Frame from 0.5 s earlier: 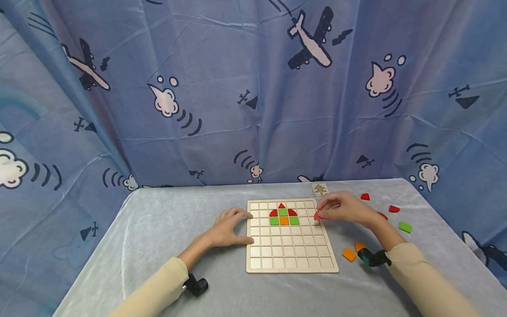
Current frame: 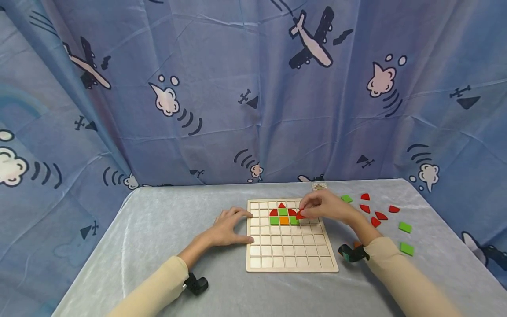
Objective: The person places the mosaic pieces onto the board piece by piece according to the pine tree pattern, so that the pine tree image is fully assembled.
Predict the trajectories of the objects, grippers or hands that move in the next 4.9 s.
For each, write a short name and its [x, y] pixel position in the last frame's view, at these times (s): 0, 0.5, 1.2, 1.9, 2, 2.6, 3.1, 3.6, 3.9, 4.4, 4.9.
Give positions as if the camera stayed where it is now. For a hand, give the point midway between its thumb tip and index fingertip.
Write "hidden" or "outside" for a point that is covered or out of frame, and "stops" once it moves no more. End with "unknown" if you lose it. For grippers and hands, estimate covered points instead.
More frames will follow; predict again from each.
red quarter-circle mosaic piece: [300, 215] [284, 218] [269, 222] stops
right hand: [308, 212] [293, 214] [277, 217] [276, 216] [275, 217] [275, 218] [275, 218] [275, 218] [275, 219] [278, 216] [298, 214]

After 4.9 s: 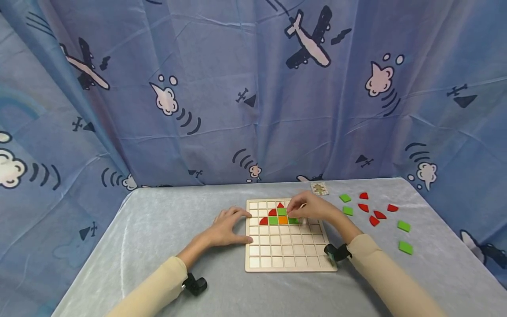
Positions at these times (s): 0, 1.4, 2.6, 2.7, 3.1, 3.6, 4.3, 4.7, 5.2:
red quarter-circle mosaic piece: [374, 221] [373, 220] [378, 220] [377, 221] [368, 224] [353, 223] [335, 219] [326, 217] [315, 216]
right hand: [296, 214] [379, 218] [381, 221] [381, 221] [374, 221] [361, 221] [341, 217] [332, 215] [321, 214]

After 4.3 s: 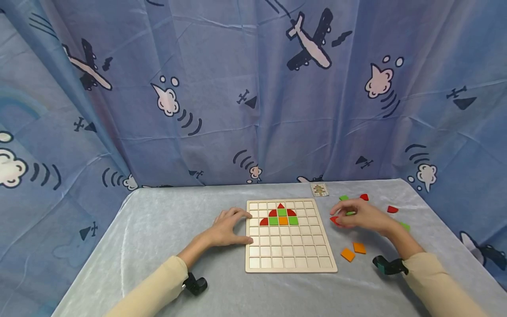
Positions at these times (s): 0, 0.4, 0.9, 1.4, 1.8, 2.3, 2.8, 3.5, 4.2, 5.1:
red quarter-circle mosaic piece: [335, 220] [327, 218] [316, 217] [308, 217] [305, 219] stops
right hand: [342, 218] [332, 216] [321, 214] [314, 214] [311, 217] [309, 219] [309, 219] [317, 216] [340, 221] [383, 229]

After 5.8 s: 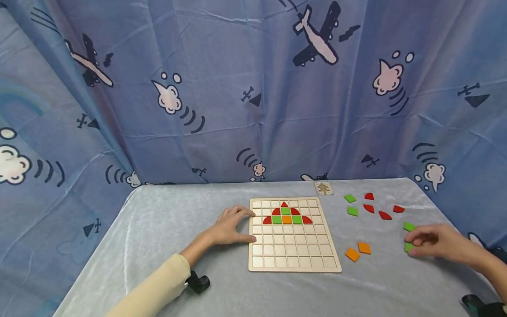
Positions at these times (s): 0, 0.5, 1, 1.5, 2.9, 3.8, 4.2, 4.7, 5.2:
green square mosaic piece: [410, 249] [411, 248] [403, 243] [382, 235] [319, 228] [293, 228] [290, 228] stops
right hand: [413, 246] [413, 247] [408, 242] [386, 232] [327, 226] [301, 225] stops

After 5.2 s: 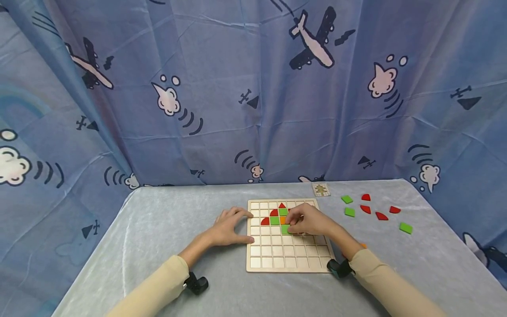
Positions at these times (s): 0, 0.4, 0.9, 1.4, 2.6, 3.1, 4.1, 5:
red quarter-circle mosaic piece: [382, 216] [382, 216] [382, 216] [382, 216] [382, 216] [380, 214] [381, 214] [364, 215]
right hand: [296, 228] [298, 228] [315, 223] [346, 220] [389, 215] [386, 217] [385, 217] [373, 215]

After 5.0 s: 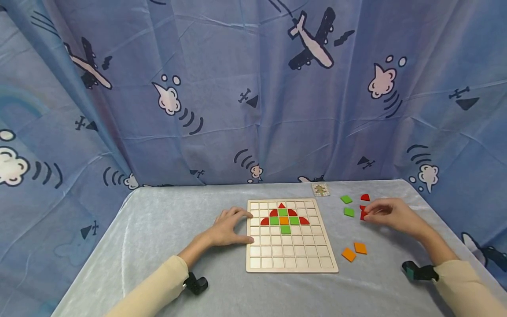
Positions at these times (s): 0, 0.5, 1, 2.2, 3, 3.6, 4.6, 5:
red quarter-circle mosaic piece: [364, 215] [349, 216] [334, 218] [298, 218] [281, 224] [277, 229] stops
right hand: [372, 215] [356, 215] [340, 217] [303, 218] [289, 222] [285, 225] stops

